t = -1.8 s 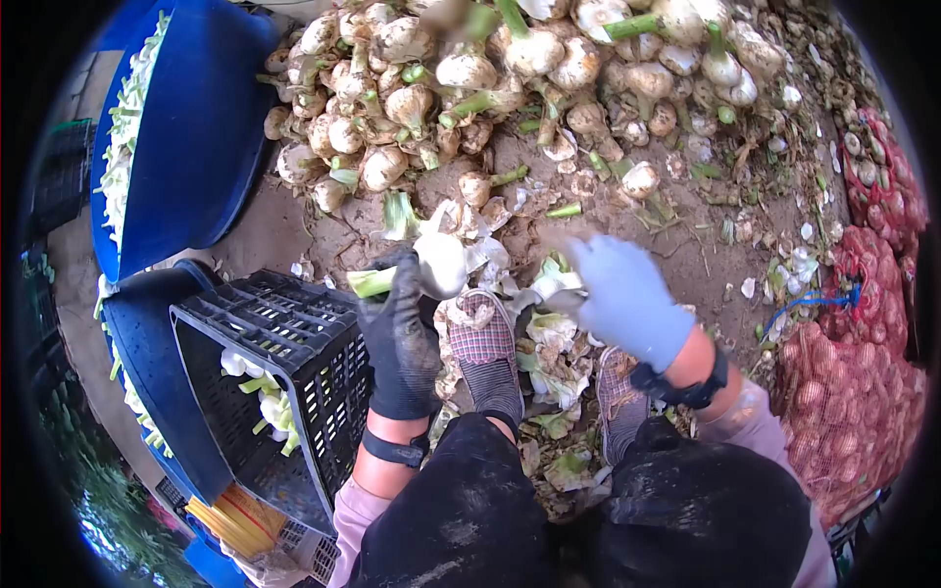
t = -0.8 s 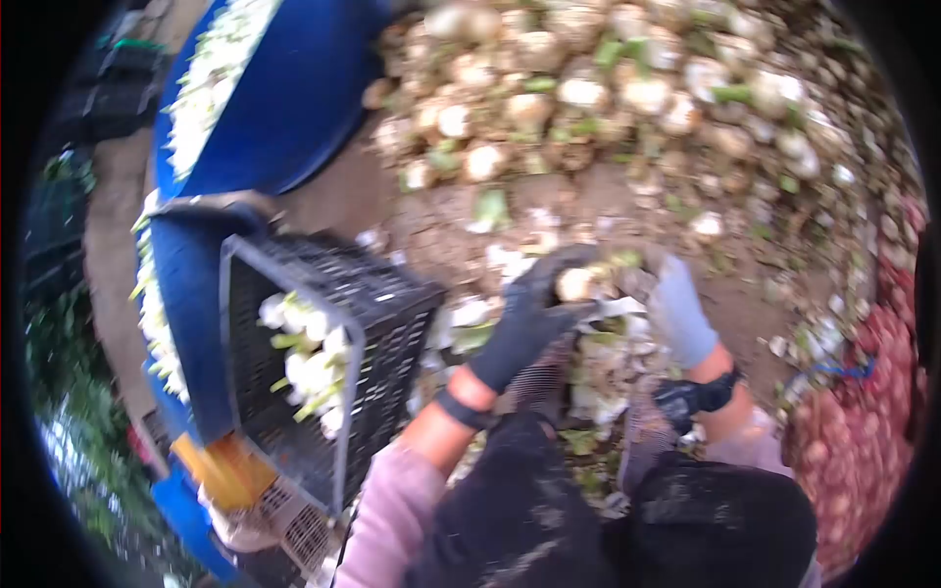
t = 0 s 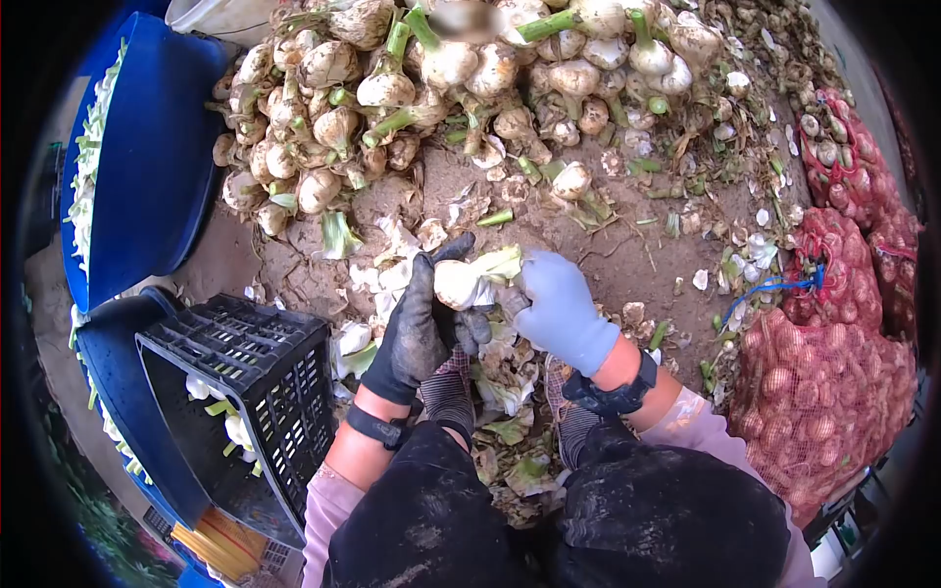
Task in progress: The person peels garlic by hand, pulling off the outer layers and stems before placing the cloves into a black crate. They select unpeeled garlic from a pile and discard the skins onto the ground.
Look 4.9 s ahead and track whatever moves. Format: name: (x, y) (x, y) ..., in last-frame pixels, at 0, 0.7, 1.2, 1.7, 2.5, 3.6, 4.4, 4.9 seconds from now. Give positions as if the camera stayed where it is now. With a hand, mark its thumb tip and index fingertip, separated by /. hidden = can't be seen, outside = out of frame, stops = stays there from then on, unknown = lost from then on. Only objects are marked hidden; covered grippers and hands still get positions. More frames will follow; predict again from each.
small garlic bulb with green stem: (457, 284) (459, 308) (318, 171) hidden hidden hidden hidden hidden
small pale garlic bulb: (570, 181) (570, 181) (570, 181) (532, 254) (490, 305) (458, 304) hidden hidden
garlic bulb with green stem: hidden hidden hidden hidden hidden hidden (557, 238) (551, 265)
left hand: (449, 265)/(471, 246) (447, 276)/(468, 275) (293, 223)/(320, 179) (534, 280)/(521, 216) (518, 344)/(499, 278) (438, 271)/(466, 259) (530, 287)/(509, 234) (547, 291)/(547, 233)
right hand: (495, 286)/(509, 280) (522, 305)/(519, 294) (542, 367)/(536, 343) (573, 254)/(565, 234) (523, 305)/(524, 315) (522, 331)/(518, 324) (573, 233)/(563, 216) (556, 261)/(560, 256)

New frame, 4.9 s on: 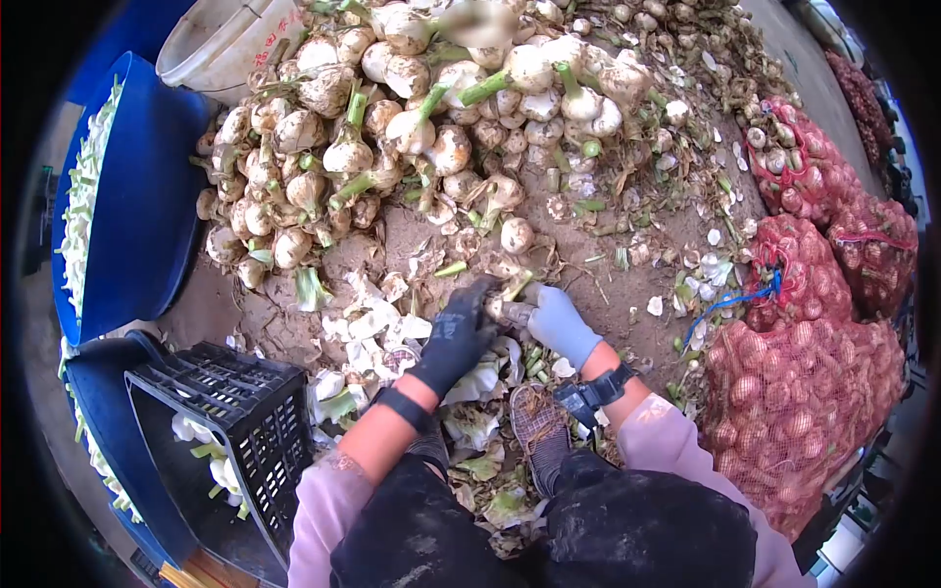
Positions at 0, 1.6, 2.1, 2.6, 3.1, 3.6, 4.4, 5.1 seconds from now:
garlic bulb with green stem: (503, 307) (440, 343) (407, 328) (73, 235) hidden hidden hidden hidden
round garlic bulb: (516, 235) (516, 235) (516, 235) (516, 235) (441, 309) (451, 328) (441, 334) (79, 232)
left hand: (501, 331)/(497, 278) (419, 315)/(437, 307) (378, 300)/(413, 295) (122, 296)/(136, 232) (470, 335)/(447, 280) (476, 351)/(450, 298) (459, 334)/(449, 301) (121, 262)/(140, 210)
right hand: (506, 303)/(511, 299) (492, 332)/(495, 322) (438, 343)/(444, 317) (500, 308)/(498, 269) (499, 296)/(487, 277) (477, 321)/(474, 316) (468, 359)/(455, 338) (516, 291)/(498, 268)

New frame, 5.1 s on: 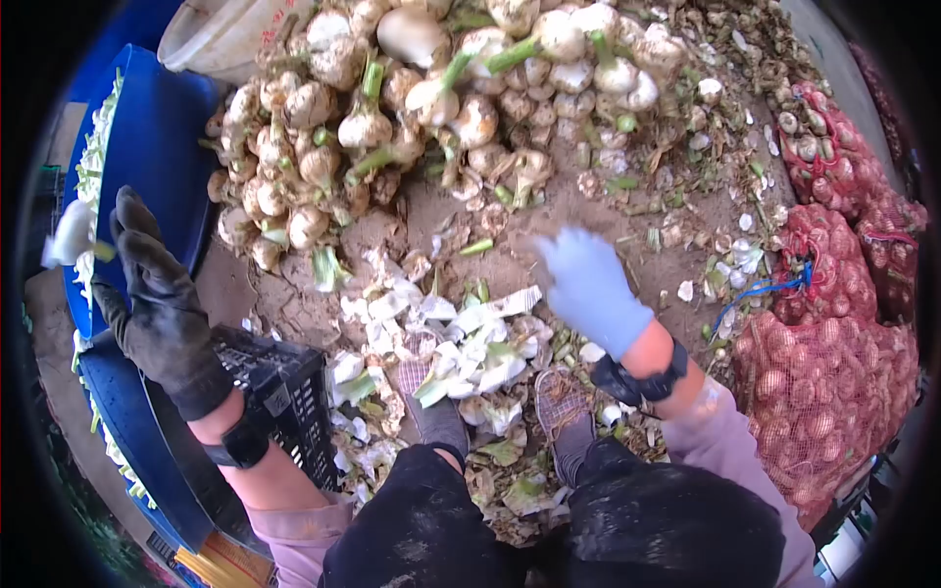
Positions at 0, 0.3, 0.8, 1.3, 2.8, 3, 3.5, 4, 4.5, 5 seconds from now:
muddy garlic bulb with green stem: (532, 168) (535, 202) (467, 312) (459, 309) (453, 320) (472, 330) (433, 288) hidden hidden hidden
small garlic bulb with dry stem: (488, 159) (488, 159) (488, 159) (488, 159) (488, 159) (488, 159) (488, 159) (488, 159) (461, 287) (462, 311)
left hand: (121, 255)/(139, 200) (456, 281)/(444, 238) (490, 344)/(473, 281) (444, 304)/(463, 273) (474, 331)/(465, 301) (450, 330)/(458, 299) (379, 274)/(411, 261) (91, 277)/(116, 200) (486, 311)/(455, 253) (485, 341)/(464, 278)
right hand: (546, 273)/(528, 247) (521, 223)/(508, 193) (493, 300)/(489, 306) (495, 312)/(490, 280) (503, 316)/(502, 307) (528, 300)/(535, 289) (457, 331)/(456, 302) (518, 217)/(521, 192) (495, 270)/(480, 262) (494, 321)/(486, 320)

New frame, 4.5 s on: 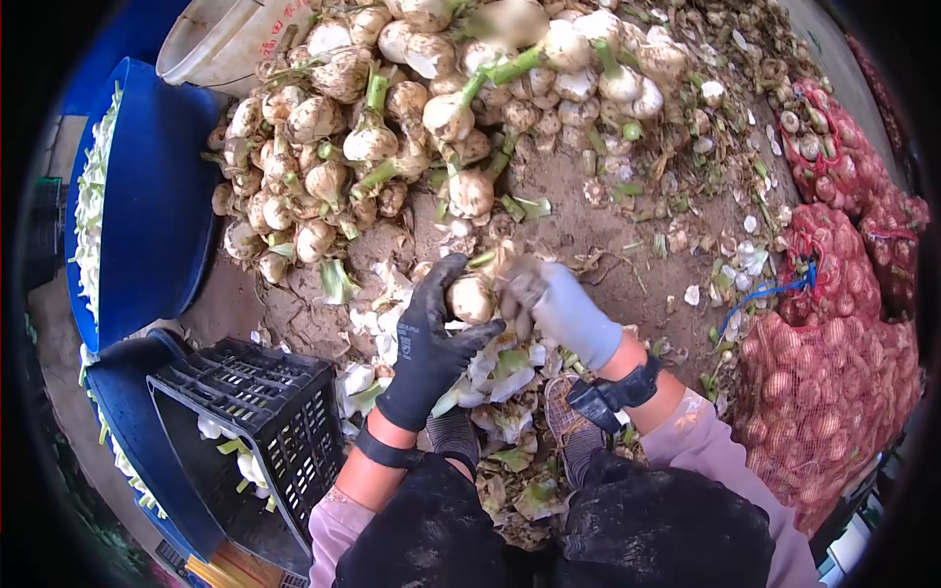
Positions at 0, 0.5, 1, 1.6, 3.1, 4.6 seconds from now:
small garlic bulb with dry stem: (470, 298) (472, 323) (473, 334) (466, 326) (422, 303) hidden
large garlic bulb with thick stem: (469, 193) (469, 193) (469, 193) (469, 193) (469, 193) (481, 329)
left hand: (496, 324)/(464, 267) (496, 353)/(474, 291) (495, 357)/(481, 305) (472, 341)/(466, 305) (384, 319)/(396, 293) (503, 368)/(476, 285)
right hand: (504, 283)/(490, 275) (504, 333)/(496, 332) (501, 331)/(498, 316) (502, 338)/(486, 312) (587, 284)/(595, 279) (508, 322)/(510, 330)

